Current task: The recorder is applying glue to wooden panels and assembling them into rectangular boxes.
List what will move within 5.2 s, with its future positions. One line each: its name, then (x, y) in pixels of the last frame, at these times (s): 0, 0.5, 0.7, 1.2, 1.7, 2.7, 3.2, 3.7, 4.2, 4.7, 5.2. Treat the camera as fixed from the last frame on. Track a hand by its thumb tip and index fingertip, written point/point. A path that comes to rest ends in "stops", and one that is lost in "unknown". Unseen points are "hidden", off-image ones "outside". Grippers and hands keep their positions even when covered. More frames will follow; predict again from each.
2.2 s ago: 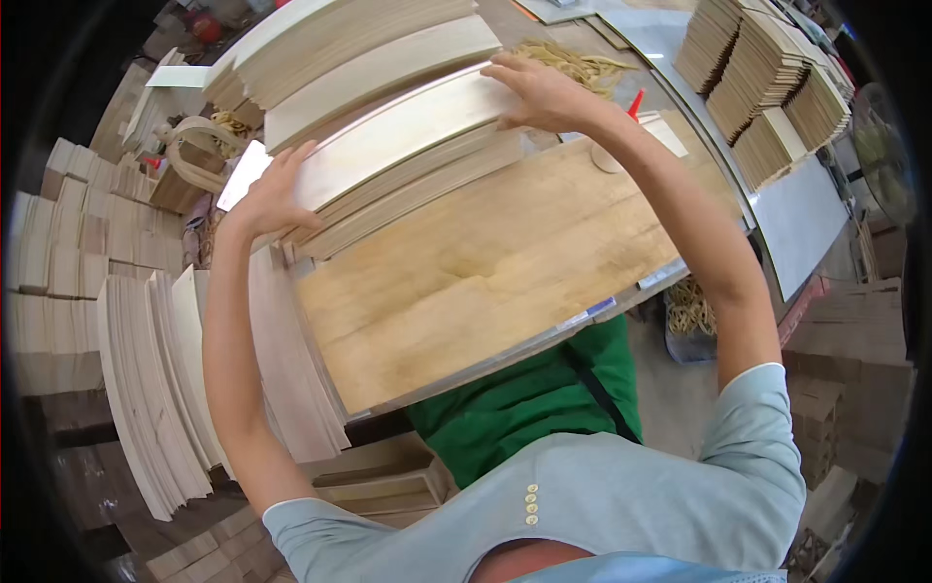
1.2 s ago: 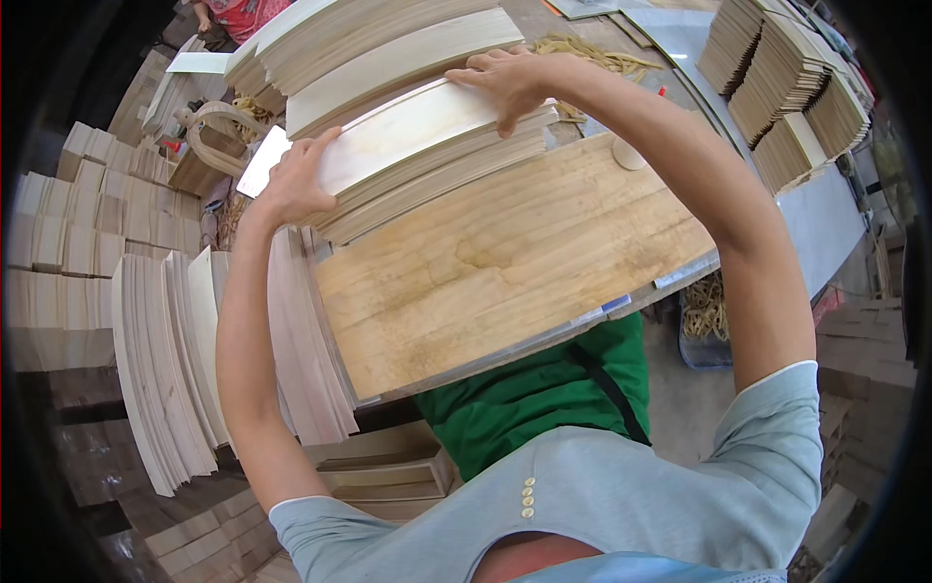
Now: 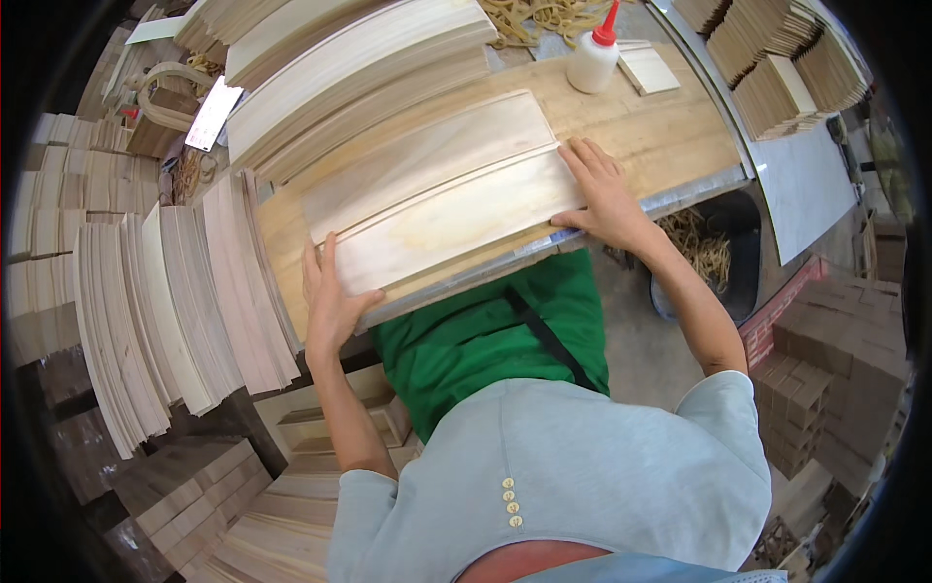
white glue bottle with red nozzle: (593, 61) (593, 61) (593, 61) (593, 61) (593, 61) (481, 135) (424, 193) (437, 120) (309, 137) (302, 144) (297, 148)
left hand: (379, 295)/(332, 234) (378, 286)/(323, 234) (376, 284)/(320, 232) (371, 289)/(323, 239) (370, 285)/(319, 235) (480, 227)/(433, 157) (441, 204)/(417, 168) (405, 270)/(361, 202) (377, 270)/(322, 217) stops
right hand: (564, 217)/(566, 149) (550, 211)/(555, 144) (549, 212)/(552, 144) (546, 213)/(550, 147) (545, 214)/(547, 146) (490, 171)/(500, 107) (476, 193)/(465, 166) (468, 121)/(465, 93) (324, 146)/(336, 105) (313, 151)/(328, 110) (306, 153)/(320, 114)

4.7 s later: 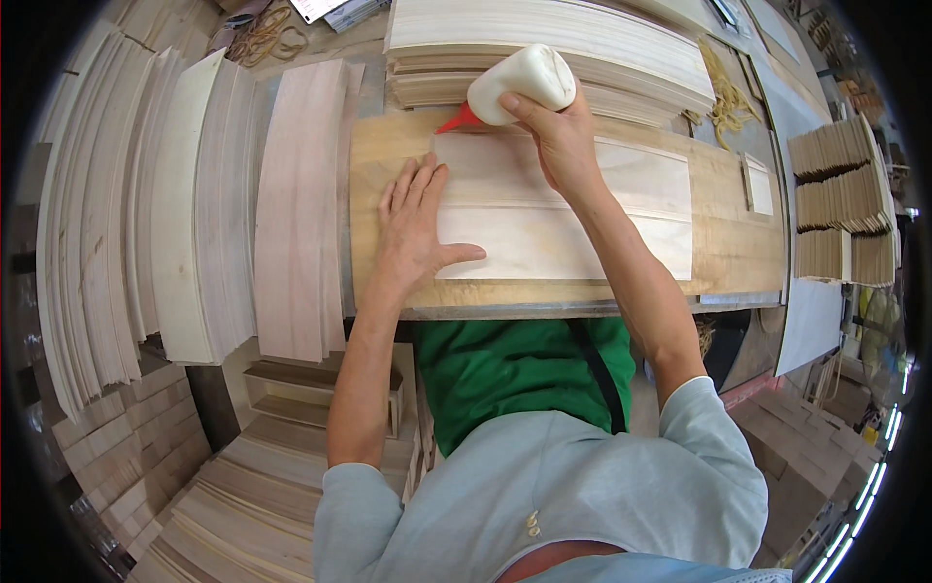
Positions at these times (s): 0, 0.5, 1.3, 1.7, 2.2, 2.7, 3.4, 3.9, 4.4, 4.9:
white glue bottle with red nozzle: (517, 86) (513, 87) (658, 116) (724, 144) (761, 163) (619, 157) (516, 159) (653, 181) (742, 216) (771, 233)
left hand: (478, 256)/(442, 170) (473, 256)/(441, 170) (466, 253)/(439, 170) (453, 251)/(435, 168) (463, 250)/(432, 165) (442, 245)/(420, 157) (451, 249)/(427, 156) (445, 247)/(432, 159) (431, 247)/(426, 159) (443, 246)/(446, 155)
right hand: (507, 98)/(531, 65) (501, 96)/(524, 64) (646, 122)/(663, 98) (715, 149)/(731, 128) (751, 163)/(761, 148) (619, 164)/(615, 137) (501, 177)/(524, 128) (637, 192)/(656, 155) (734, 221)/(746, 195) (769, 235)/(770, 218)

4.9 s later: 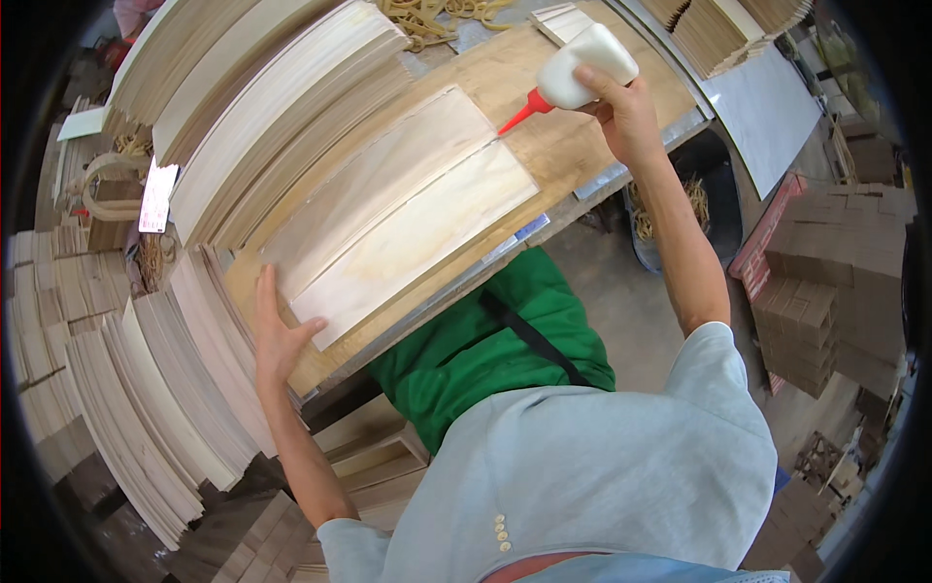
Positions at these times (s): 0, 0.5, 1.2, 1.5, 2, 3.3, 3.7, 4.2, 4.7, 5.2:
white glue bottle with red nozzle: (582, 69) (553, 56) (557, 64) (575, 79) (604, 113) (231, 335) (231, 344) (220, 302) (209, 270) (204, 246)
left hand: (320, 325)/(275, 266) (397, 296)/(365, 208) (396, 294)/(362, 209) (395, 293)/(363, 210) (394, 290)/(362, 206) (424, 273)/(372, 207) (424, 269)/(368, 207) (435, 268)/(391, 200) stops
right hand: (581, 73)/(580, 52) (552, 53)/(551, 45) (555, 59)/(558, 53) (573, 77)/(572, 66) (603, 111)/(599, 97) (255, 327)/(240, 289) (260, 339)/(240, 298) (242, 299)/(226, 260) (227, 269)/(215, 232) (223, 250)/(212, 208)

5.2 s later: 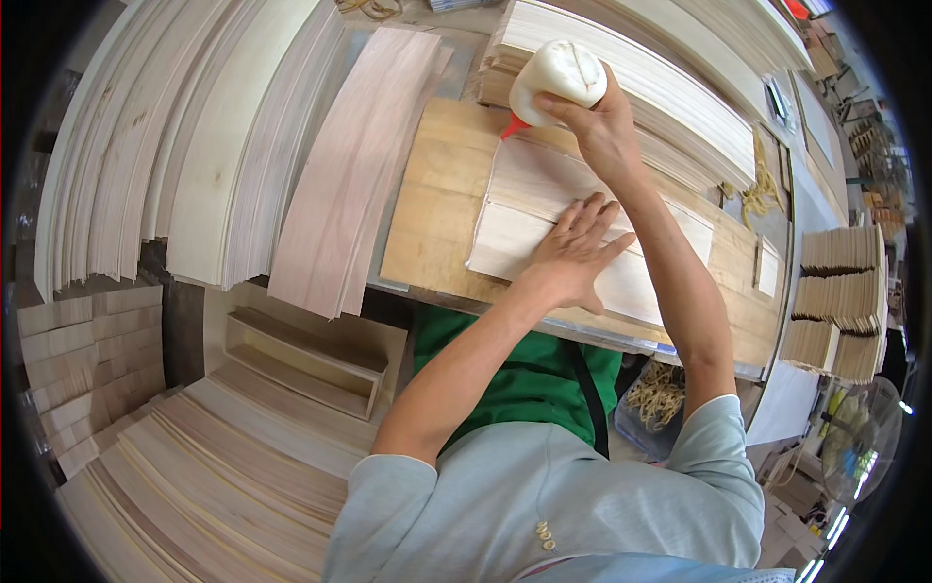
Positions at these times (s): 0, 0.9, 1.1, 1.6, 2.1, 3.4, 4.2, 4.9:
white glue bottle with red nozzle: (556, 83) (777, 253) (747, 244) (756, 240) stops
long thin wooden slat: (347, 168) (347, 168) (359, 142) (344, 125) (373, 38) (521, 358) (638, 235) (638, 236)
left hand: (595, 306)/(630, 235) (500, 200)/(487, 129) (382, 157)/(335, 115) (361, 142)/(318, 118) (368, 95)/(363, 104) (449, 374)/(450, 366) (492, 186)/(489, 171) (563, 214)/(573, 195)
right hand: (539, 101)/(559, 64) (768, 258)/(779, 244) (752, 247)/(755, 232) (707, 265)/(715, 237) (682, 234)/(664, 198) (669, 331)/(670, 322) (719, 277)/(718, 267) (708, 273)/(709, 256)

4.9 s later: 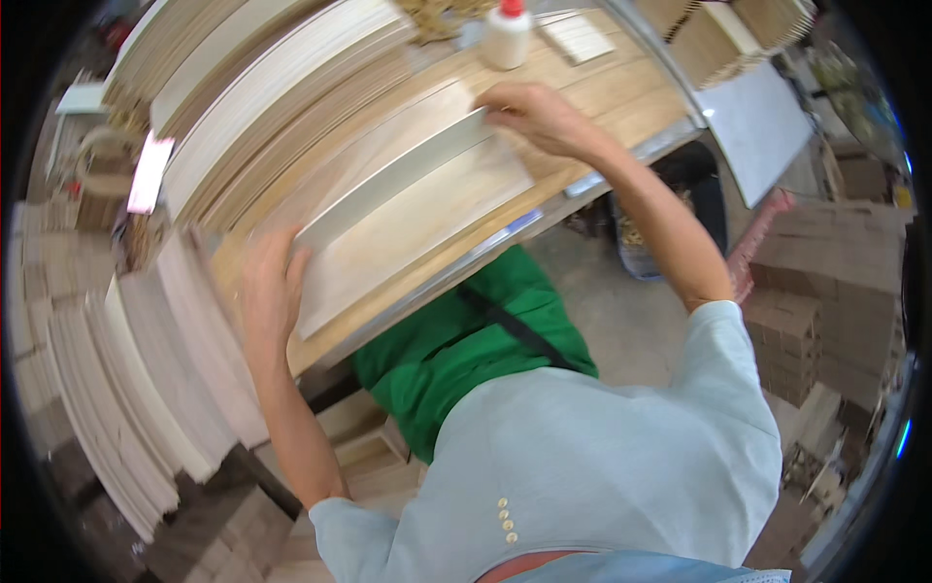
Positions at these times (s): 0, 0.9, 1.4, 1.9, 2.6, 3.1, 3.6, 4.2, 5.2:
small square wooden piece: (578, 36) (587, 89) (539, 135) (526, 136) (526, 136) (526, 136) (521, 147) stops
small square wooden piece: hidden (580, 31) (580, 31) (580, 31) (597, 39) (433, 233) (262, 325) (268, 311) (273, 317)
left hand: (301, 251)/(295, 232) (317, 240)/(311, 230) (317, 239)/(311, 231) (319, 244)/(312, 220) (345, 295)/(304, 254) (462, 266)/(417, 217) (267, 337)/(255, 321) (273, 320)/(260, 300) (310, 221)/(291, 179)
right hand: (493, 120)/(483, 105) (605, 100)/(607, 84) (562, 150)/(563, 123) (562, 112)/(568, 77) (599, 67)/(579, 8) (483, 281)/(416, 165) (545, 147)/(542, 96) (546, 145)/(537, 104) (595, 127)/(595, 90)

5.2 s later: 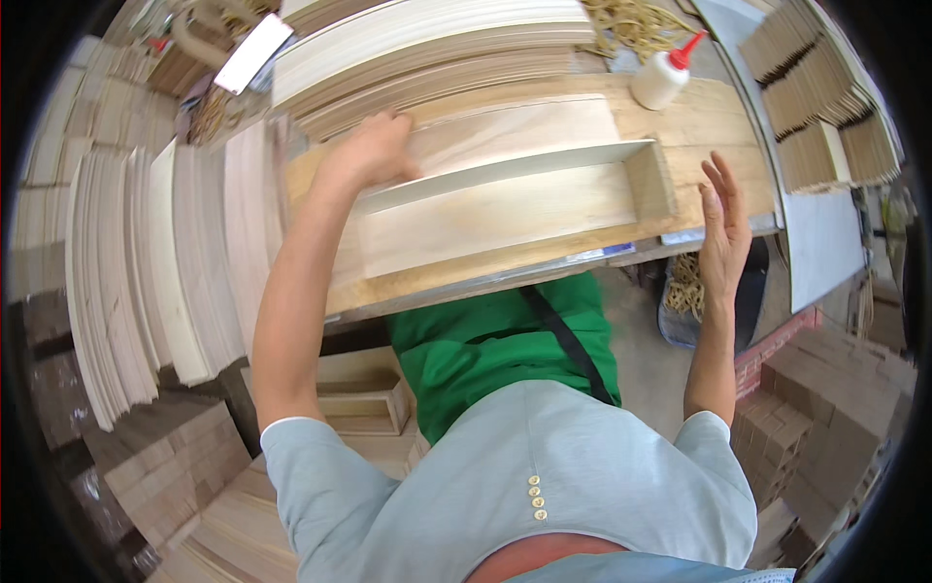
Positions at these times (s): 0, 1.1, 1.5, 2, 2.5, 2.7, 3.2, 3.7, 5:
long pale wooden panel: (488, 134) (383, 100) (514, 213) (529, 176) (533, 185) (527, 184) (494, 192) (501, 196) (511, 226)
left hand: (414, 167)/(406, 120) (453, 219)/(440, 151) (394, 299)/(411, 183) (411, 262)/(423, 162) (423, 266)/(429, 172) (394, 271)/(399, 169) (343, 298)/(333, 194) (355, 290)/(332, 198) (338, 270)/(335, 234)
right hand: (710, 192)/(719, 160) (571, 305)/(528, 148) (640, 260)/(621, 146) (679, 222)/(674, 114) (675, 221)/(649, 128) (678, 223)/(655, 132) (684, 235)/(662, 132) (680, 225)/(660, 134) (695, 194)/(667, 169)

